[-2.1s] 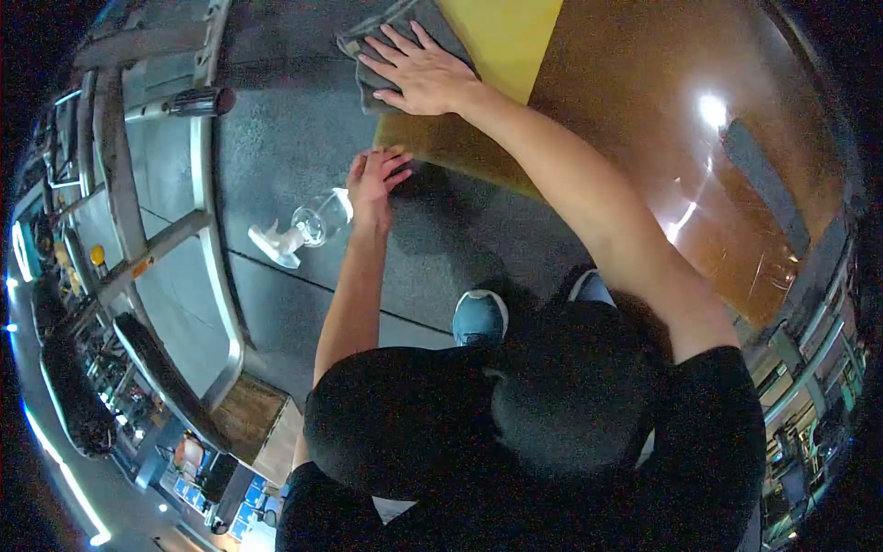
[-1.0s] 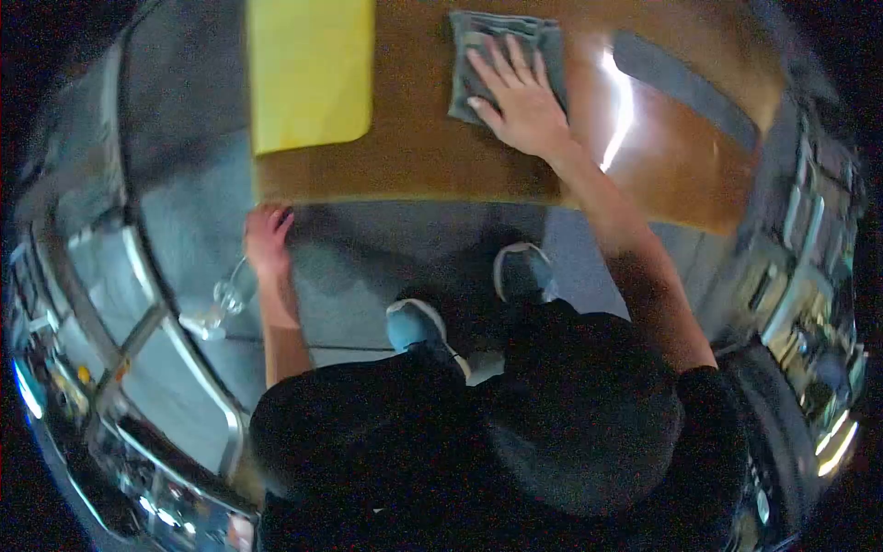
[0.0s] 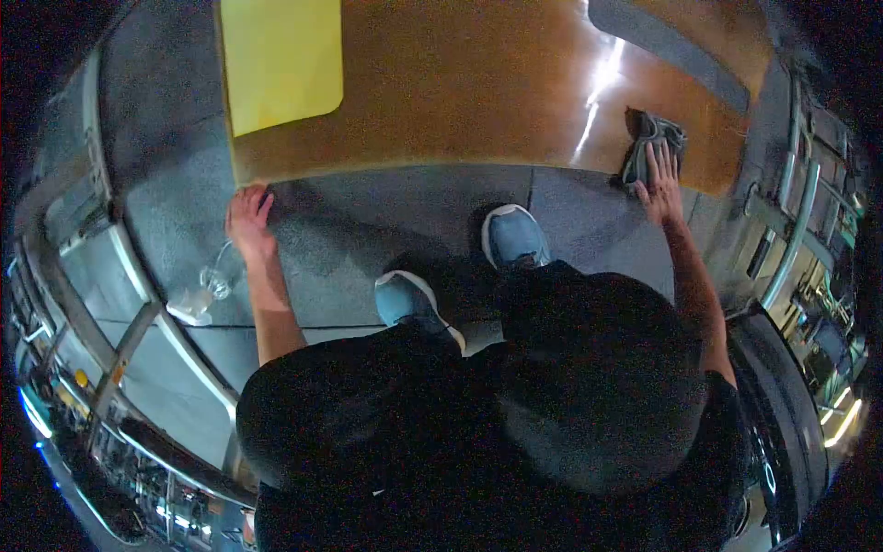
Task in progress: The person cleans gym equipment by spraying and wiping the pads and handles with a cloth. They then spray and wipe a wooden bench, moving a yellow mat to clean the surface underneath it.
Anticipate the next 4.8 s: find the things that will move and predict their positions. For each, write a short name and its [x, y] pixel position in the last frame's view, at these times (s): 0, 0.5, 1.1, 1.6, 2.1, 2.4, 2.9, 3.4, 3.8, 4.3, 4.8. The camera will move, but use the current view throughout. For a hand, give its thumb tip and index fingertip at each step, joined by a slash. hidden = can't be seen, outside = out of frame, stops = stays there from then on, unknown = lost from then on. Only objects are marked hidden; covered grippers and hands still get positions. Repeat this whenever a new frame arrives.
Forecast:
gray cleaning cloth: [654, 149] [339, 105] [628, 135] [515, 141] [608, 155] [564, 153] [557, 154] [663, 182] [562, 158] [655, 88] [464, 42]
right hand: [631, 178]/[645, 142] [338, 159]/[304, 130] [609, 149]/[621, 115] [500, 182]/[497, 142] [585, 171]/[600, 148] [558, 187]/[558, 155] [548, 177]/[557, 148] [645, 180]/[662, 168] [555, 191]/[560, 160] [635, 88]/[642, 66] [457, 75]/[437, 40]

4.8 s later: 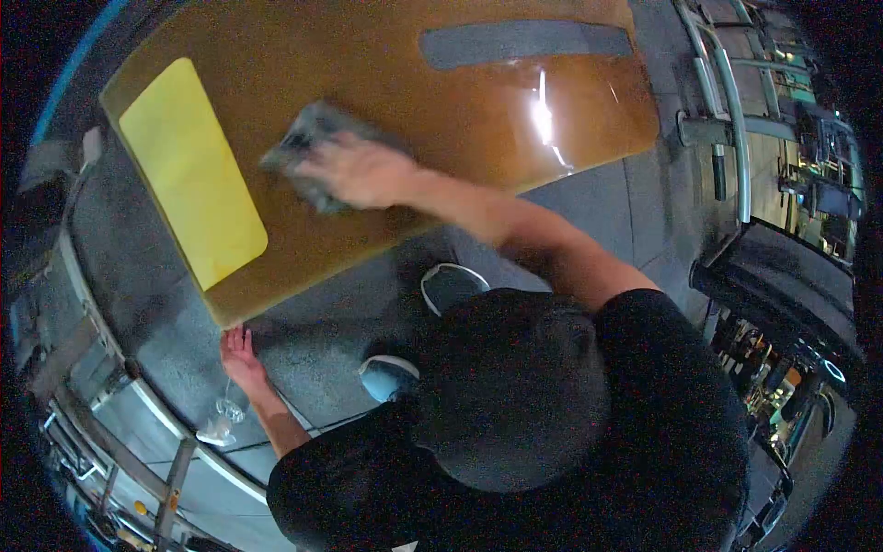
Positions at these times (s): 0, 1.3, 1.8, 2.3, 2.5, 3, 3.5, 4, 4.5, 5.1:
gray cleaning cloth: [328, 155] [506, 105] [509, 113] [385, 185] [560, 120] [633, 104] [319, 185] [440, 94] [630, 77] [528, 95]
left hand: [220, 339]/[226, 327] [216, 339]/[222, 327] [217, 340]/[223, 327] [216, 338]/[223, 326] [214, 342]/[220, 329] [219, 339]/[222, 331] [217, 341]/[222, 329] [214, 341]/[220, 330] [218, 352]/[221, 344] [219, 353]/[223, 340]
right hand: [335, 185]/[308, 163] [498, 133]/[485, 102] [492, 141]/[493, 108] [399, 228]/[373, 203] [557, 143]/[554, 116] [615, 95]/[633, 88] [324, 248]/[297, 212] [449, 134]/[433, 100] [623, 69]/[631, 58] [519, 122]/[515, 90]

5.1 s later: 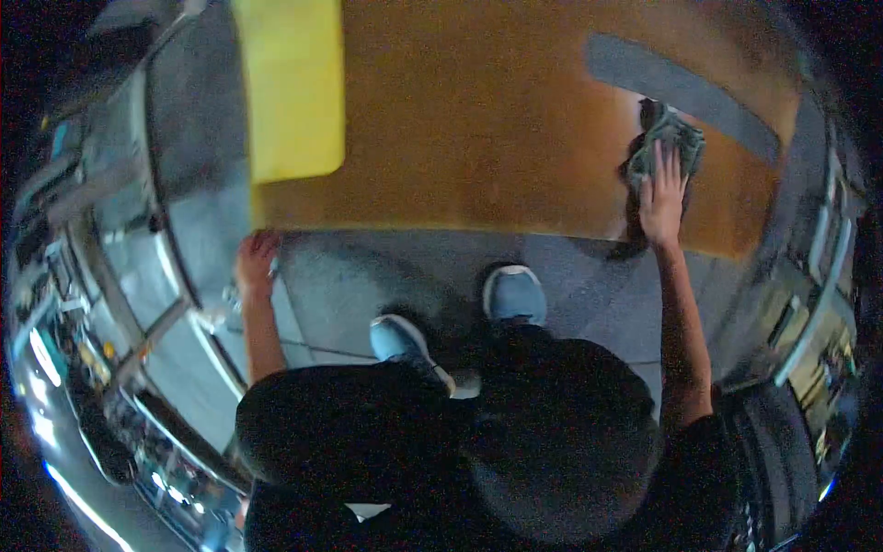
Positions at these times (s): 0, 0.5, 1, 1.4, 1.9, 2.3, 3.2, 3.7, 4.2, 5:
gray cleaning cloth: [665, 152] [265, 160] [384, 160] [719, 221] [747, 232] [637, 101] [291, 142] [709, 154] [378, 160] [658, 208]
left hand: [248, 242]/[257, 232] [261, 230]/[268, 222] [273, 237]/[274, 222] [261, 236]/[264, 220] [255, 235]/[263, 225] [253, 234]/[263, 226] [267, 233]/[274, 223] [255, 231]/[265, 221] [254, 228]/[266, 218] [277, 228]/[291, 222]
right hand: [643, 173]/[656, 141] [277, 197]/[255, 176] [395, 210]/[370, 174] [701, 233]/[721, 214] [743, 218]/[757, 220] [617, 132]/[627, 96] [299, 176]/[275, 157] [682, 149]/[698, 129] [379, 203]/[357, 166] [620, 245]/[655, 194]

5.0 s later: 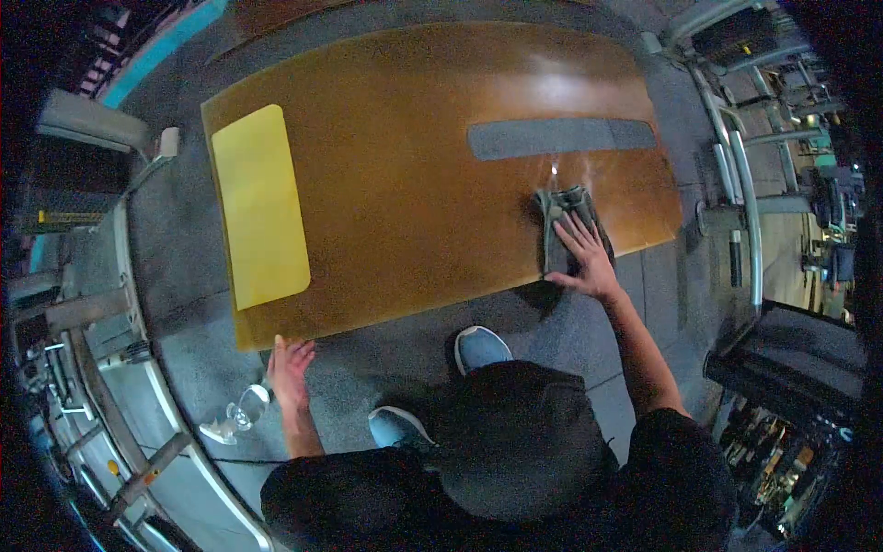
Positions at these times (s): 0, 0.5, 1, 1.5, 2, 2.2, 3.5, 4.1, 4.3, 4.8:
gray cleaning cloth: [570, 229] [575, 230] [591, 260] [581, 272] [572, 273] [572, 273] [580, 269] [366, 244] [332, 178] [325, 98]
clear spray bottle: [240, 414] [240, 414] [240, 414] [190, 401] [286, 304] [295, 288] [188, 295] [186, 303] stops
left hand: [272, 342]/[282, 339] [283, 362]/[297, 363] [250, 427]/[231, 418] [177, 384]/[178, 372] [299, 243]/[287, 245] [308, 225]/[293, 235] [170, 269]/[170, 271] [269, 285]/[234, 290] [286, 284]/[240, 278] [289, 282]/[241, 278]
right hand: [553, 272]/[563, 220] [587, 267]/[560, 239] [591, 294]/[575, 271] [577, 296]/[565, 276] [569, 308]/[559, 275] [571, 308]/[559, 274] [576, 306]/[565, 274] [378, 286]/[348, 264] [342, 218]/[317, 195] [313, 126]/[303, 94]

